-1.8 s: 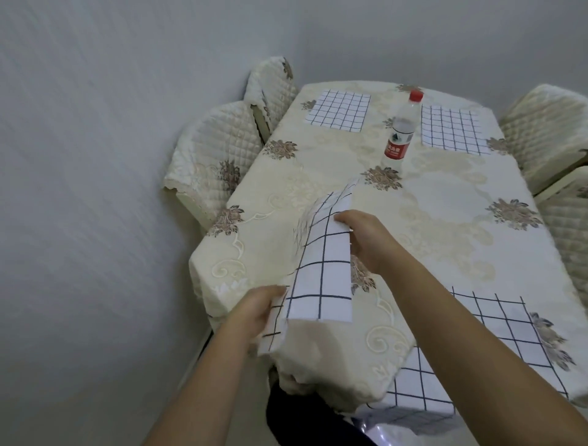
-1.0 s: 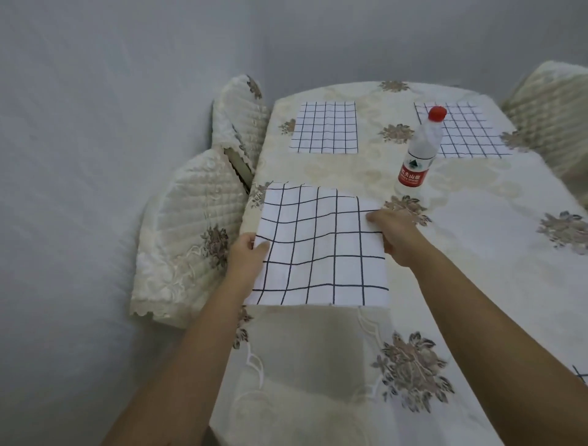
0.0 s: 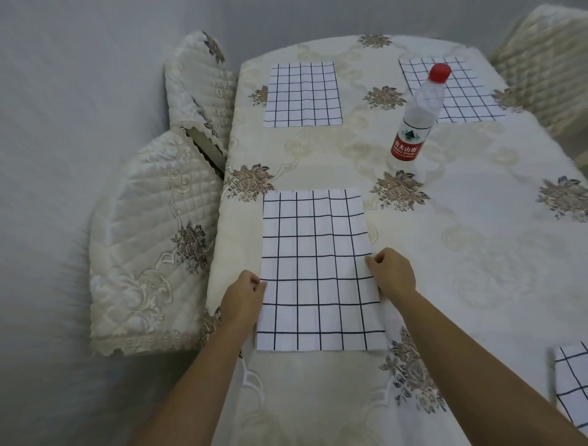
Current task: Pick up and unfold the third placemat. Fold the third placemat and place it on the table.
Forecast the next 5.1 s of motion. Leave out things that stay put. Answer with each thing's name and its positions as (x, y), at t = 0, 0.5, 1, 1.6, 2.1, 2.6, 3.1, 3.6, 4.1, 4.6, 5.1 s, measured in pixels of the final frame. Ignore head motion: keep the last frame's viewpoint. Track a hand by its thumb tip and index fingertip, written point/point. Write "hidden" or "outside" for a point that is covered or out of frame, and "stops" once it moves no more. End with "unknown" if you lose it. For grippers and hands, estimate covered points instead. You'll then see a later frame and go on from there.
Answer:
left hand: (261, 278)/(257, 281) (303, 257)/(299, 235) (317, 220)/(310, 205) (284, 203)/(274, 187) (313, 244)/(311, 232) (262, 259)/(261, 248) (274, 284)/(264, 257) (312, 319)/(307, 302) (255, 344)/(256, 323) (308, 412)/(323, 401) outside
right hand: (371, 255)/(377, 266) (332, 254)/(340, 245) (337, 207)/(353, 190) (341, 199)/(346, 181) (318, 240)/(320, 230) (365, 240)/(368, 225) (372, 274)/(374, 250) (325, 316)/(323, 295) (386, 328)/(387, 302) (396, 425)/(391, 400) outside

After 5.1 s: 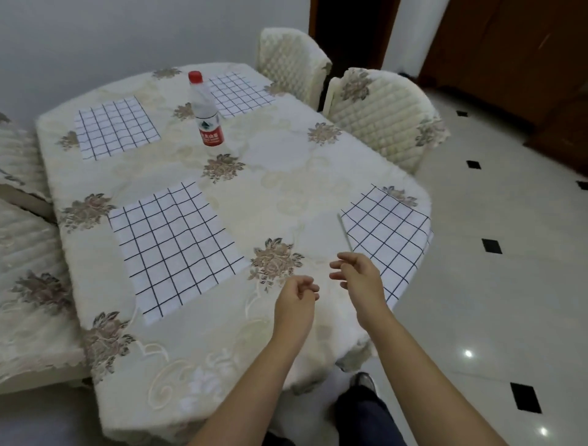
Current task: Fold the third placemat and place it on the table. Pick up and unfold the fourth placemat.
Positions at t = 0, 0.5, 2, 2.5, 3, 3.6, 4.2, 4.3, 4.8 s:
white black-grid placemat: (388, 244) (388, 244) (348, 267) (340, 246) (347, 215) (386, 233) (361, 186) (350, 178) (317, 154)
left hand: (305, 289)/(315, 278) (366, 255)/(345, 248) (332, 207)/(331, 215) unknown
right hand: (345, 265)/(337, 254) (411, 221)/(406, 218) (358, 199)/(366, 202) (359, 163)/(367, 170) (374, 141)/(383, 147) (363, 127)/(351, 113) (389, 71)/(375, 76) (383, 52)/(376, 51) outside

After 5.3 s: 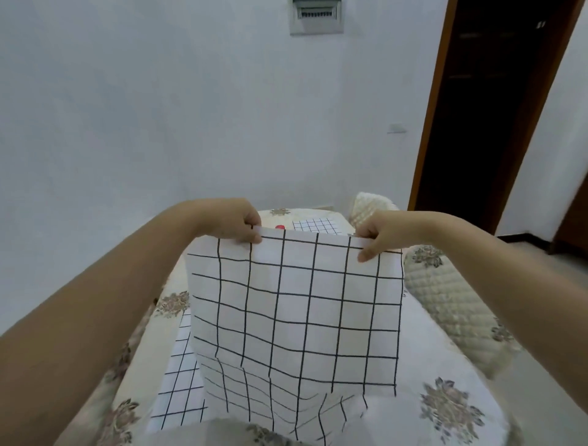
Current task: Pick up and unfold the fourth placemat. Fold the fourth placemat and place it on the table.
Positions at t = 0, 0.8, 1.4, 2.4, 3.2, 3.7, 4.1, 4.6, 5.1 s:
white black-grid placemat: (299, 336) (328, 258) (323, 304) outside (334, 435) (338, 432) (335, 425) stops
left hand: (259, 236)/(247, 239) (257, 152)/(259, 153) (268, 279)/(260, 284) outside (275, 366)/(274, 373) (278, 378)/(276, 364) outside/(324, 432) outside/(267, 429) outside/(289, 437)
right hand: (356, 258)/(375, 244) (415, 167)/(416, 167) (406, 285)/(413, 280) outside (398, 381)/(397, 388) (400, 382)/(401, 370) (327, 443)/(326, 418) outside/(416, 440) outside/(377, 441)

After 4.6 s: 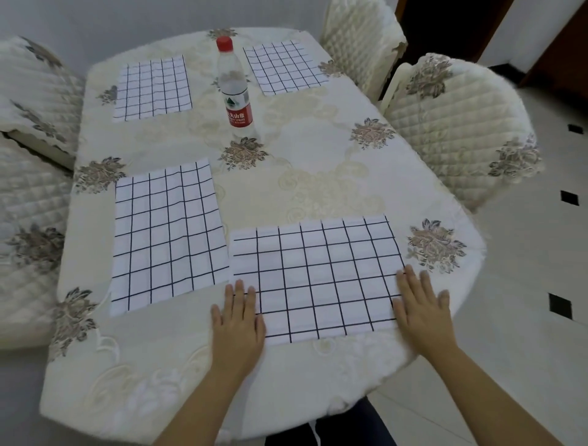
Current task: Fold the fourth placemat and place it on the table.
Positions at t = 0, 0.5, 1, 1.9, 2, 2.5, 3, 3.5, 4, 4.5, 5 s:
white black-grid placemat: (319, 276) (319, 276) (319, 276) (319, 276) (319, 276) (319, 276) (319, 276) (319, 274) (333, 248) (398, 156) (366, 184)
left hand: (256, 315)/(250, 290) (278, 322)/(274, 293) (304, 277)/(298, 254) (274, 256)/(267, 242) (272, 258)/(263, 247) (272, 317)/(269, 292) (297, 359)/(309, 329) (308, 327)/(314, 296) (346, 241)/(344, 249) (403, 102)/(409, 118) (331, 167)/(320, 176)
right hand: (395, 290)/(400, 276) (361, 309)/(363, 282) (312, 278)/(311, 257) (370, 234)/(373, 214) (375, 233)/(381, 222) (364, 303)/(367, 284) (350, 334)/(342, 321) (349, 348)/(341, 316) (387, 248)/(381, 226) (448, 132)/(470, 96) (390, 168)/(388, 153)

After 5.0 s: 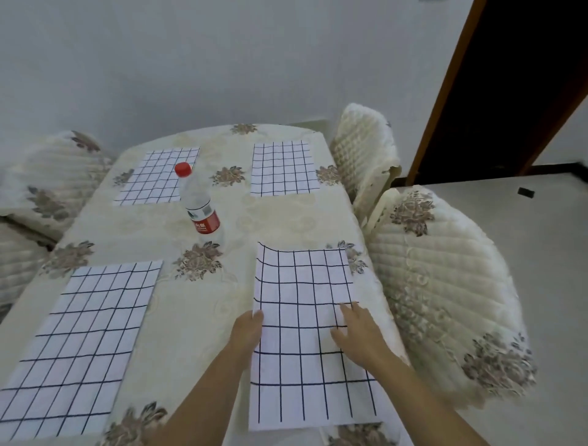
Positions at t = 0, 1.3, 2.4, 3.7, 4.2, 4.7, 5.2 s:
white black-grid placemat: (312, 327) (292, 330) (294, 323) stops
left hand: (259, 310)/(255, 311) (234, 316)/(233, 318) (243, 267)/(236, 253) (265, 342)/(261, 323) (239, 375)/(245, 350) (229, 420)/(227, 387) (219, 441)/(215, 399)
right hand: (331, 325)/(340, 299) (312, 330)/(317, 307) (317, 258)/(326, 243) (291, 340)/(292, 320) (338, 352)/(332, 334) (337, 369)/(339, 353) outside/(331, 384)

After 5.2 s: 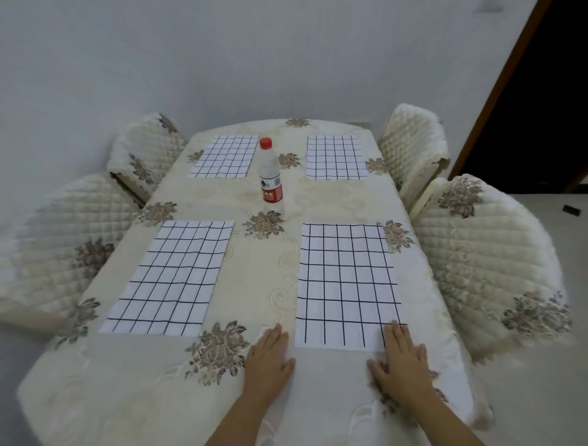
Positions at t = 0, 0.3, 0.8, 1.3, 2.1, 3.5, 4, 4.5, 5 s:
left hand: (291, 353)/(285, 324) (259, 391)/(272, 372) (231, 394)/(238, 380) (288, 337)/(282, 325) (302, 320)/(297, 326) (255, 318)/(256, 325) (198, 341)/(184, 322) (194, 329)/(190, 319) (182, 274)/(194, 269)
right hand: (368, 357)/(384, 324) (330, 442)/(338, 401) (293, 396)/(300, 375) (390, 347)/(414, 347) (402, 330)/(405, 343) (338, 339)/(341, 329) (292, 348)/(307, 326) (287, 334)/(298, 310) (247, 269)/(233, 262)

